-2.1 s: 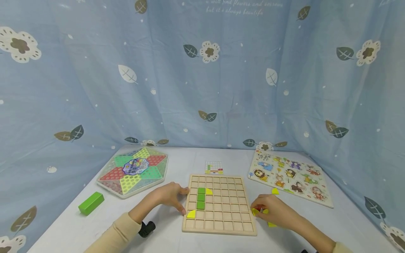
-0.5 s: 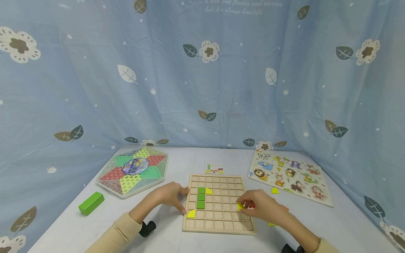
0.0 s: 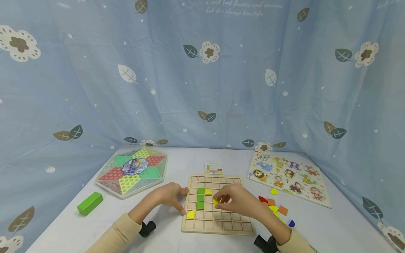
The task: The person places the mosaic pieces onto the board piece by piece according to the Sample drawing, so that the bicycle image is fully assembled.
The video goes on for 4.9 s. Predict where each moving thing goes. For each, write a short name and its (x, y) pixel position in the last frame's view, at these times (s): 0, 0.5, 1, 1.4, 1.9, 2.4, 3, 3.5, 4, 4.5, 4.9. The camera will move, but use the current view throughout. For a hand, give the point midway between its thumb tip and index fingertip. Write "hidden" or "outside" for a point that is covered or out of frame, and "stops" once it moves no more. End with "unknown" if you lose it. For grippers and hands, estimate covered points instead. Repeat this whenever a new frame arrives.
yellow quarter-circle mosaic piece: (216, 202) (198, 206) (198, 211) (198, 213) stops
right hand: (213, 206) (196, 210) (195, 215) (194, 217) (195, 218) (196, 217) (213, 213) (242, 217) (265, 226) stops

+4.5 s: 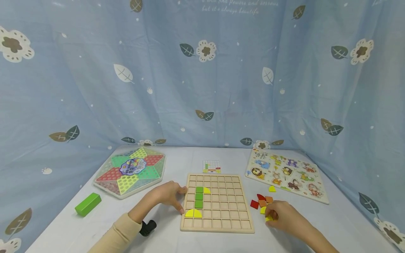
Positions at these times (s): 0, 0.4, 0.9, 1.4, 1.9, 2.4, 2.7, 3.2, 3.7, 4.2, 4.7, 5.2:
yellow quarter-circle mosaic piece: (268, 219) (268, 220) (259, 216) (230, 214) (202, 217) (189, 221) stops
right hand: (266, 225) (266, 226) (257, 220) (227, 218) (198, 223) (185, 225) (185, 227) (185, 226) (189, 225) (197, 224) (224, 223) (252, 218)

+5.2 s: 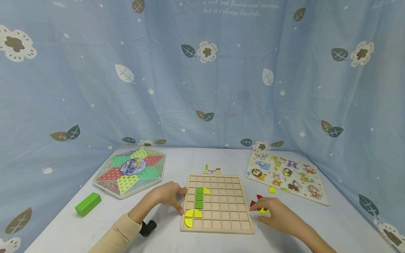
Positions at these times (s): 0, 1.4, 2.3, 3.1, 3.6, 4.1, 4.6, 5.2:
yellow quarter-circle mosaic piece: hidden (277, 224) (274, 227) (254, 217) (229, 212) (206, 215) (197, 221) (196, 222)
right hand: (253, 219) (274, 229) (273, 232) (252, 221) (227, 216) (204, 219) (194, 224) (195, 226)

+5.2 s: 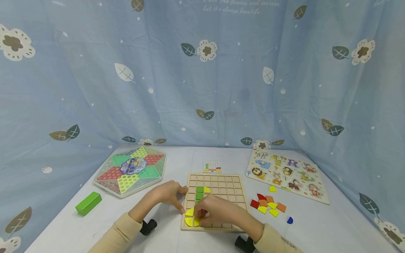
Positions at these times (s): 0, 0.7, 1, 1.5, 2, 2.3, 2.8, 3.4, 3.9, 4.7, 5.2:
orange square mosaic piece: (270, 199) (270, 199) (270, 199) (270, 199) (270, 199) (270, 199) (269, 198) (266, 198) (246, 197) (220, 203) (210, 206)
right hand: (195, 225) (204, 224) (225, 222) (256, 213) (268, 204) (269, 202) (268, 204) (263, 201) (244, 200) (218, 206) (207, 209)

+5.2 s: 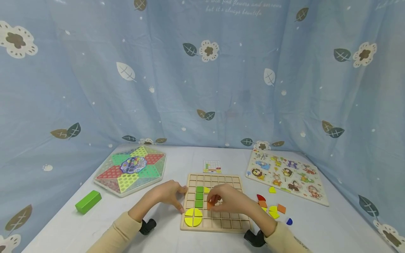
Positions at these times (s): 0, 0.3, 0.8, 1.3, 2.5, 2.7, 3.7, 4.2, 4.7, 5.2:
orange square mosaic piece: (263, 204) (263, 204) (263, 204) (263, 204) (263, 204) (263, 204) (262, 203) (262, 202) (248, 202) (234, 204)
right hand: (207, 209) (204, 214) (204, 216) (204, 215) (245, 207) (254, 207) (261, 208) (259, 206) (247, 206) (231, 207)

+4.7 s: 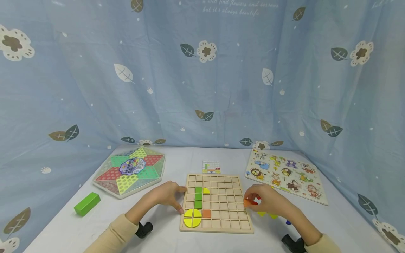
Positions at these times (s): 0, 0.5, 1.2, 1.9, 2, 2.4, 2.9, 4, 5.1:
orange square mosaic piece: (247, 202) (233, 204) (216, 210) (215, 214) stops
right hand: (246, 206) (230, 207) (212, 214) (213, 217) (213, 217) (212, 217) (222, 215) (274, 213) (278, 213)

